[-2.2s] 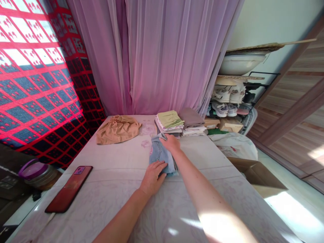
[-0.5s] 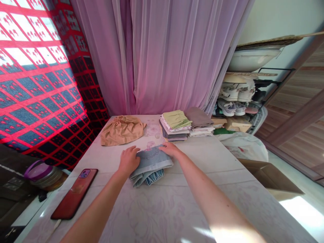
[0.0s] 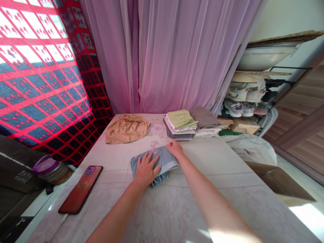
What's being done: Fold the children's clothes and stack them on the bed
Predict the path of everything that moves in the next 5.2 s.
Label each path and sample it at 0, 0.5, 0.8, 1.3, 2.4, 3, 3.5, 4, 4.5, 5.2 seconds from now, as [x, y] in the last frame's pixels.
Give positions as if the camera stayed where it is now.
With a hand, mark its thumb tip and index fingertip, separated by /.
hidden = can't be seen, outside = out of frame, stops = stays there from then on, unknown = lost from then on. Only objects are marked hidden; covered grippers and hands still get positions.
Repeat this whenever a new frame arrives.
light blue denim shorts: [155, 164] [155, 164] [155, 164] [157, 140] [179, 117] stops
tan shorts: [127, 128] [127, 128] [127, 128] [127, 128] [127, 128] [127, 128] [127, 128] [128, 128] [137, 139] [151, 159]
left hand: [159, 166]/[158, 157] [158, 170]/[156, 157] [157, 172]/[155, 158] [125, 163]/[123, 156] [133, 165]/[130, 158] [134, 165]/[133, 158] [135, 162]/[135, 157] [126, 141]/[127, 140] unknown
right hand: [165, 145]/[165, 143] [161, 151]/[161, 151] [164, 159]/[160, 152] [166, 132]/[161, 121] [187, 128]/[179, 118] [167, 160]/[161, 153] [172, 154]/[169, 152] [174, 153]/[170, 153] [175, 153]/[172, 152] [180, 154]/[180, 152]

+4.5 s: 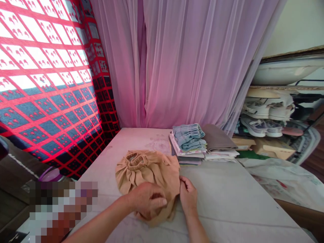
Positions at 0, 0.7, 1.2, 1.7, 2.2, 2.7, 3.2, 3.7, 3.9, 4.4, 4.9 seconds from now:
tan shorts: [139, 158] [153, 183] [150, 191] [152, 198] [148, 121] [139, 190] [141, 192] stops
right hand: [181, 181]/[177, 178] [187, 183]/[187, 179] [161, 187]/[152, 179] [166, 183]/[170, 181] [167, 125]/[164, 121] [175, 224]/[164, 217] [176, 179]/[179, 173] [186, 176]/[187, 171] [182, 177]/[180, 172] [169, 170]/[169, 175] [163, 184]/[162, 174]

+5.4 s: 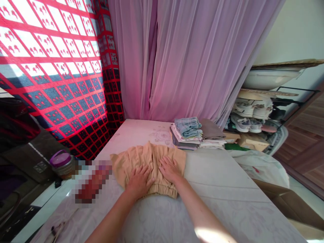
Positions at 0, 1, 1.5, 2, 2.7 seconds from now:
tan shorts: [151, 168] [149, 168] [151, 168] [163, 166] [164, 169]
left hand: [153, 178]/[152, 168] [125, 169]/[119, 163] [128, 164]/[129, 163] unknown
right hand: [160, 166]/[158, 159] [152, 174]/[147, 172] [156, 177]/[150, 176] [175, 163]/[171, 159] [185, 165]/[187, 161]

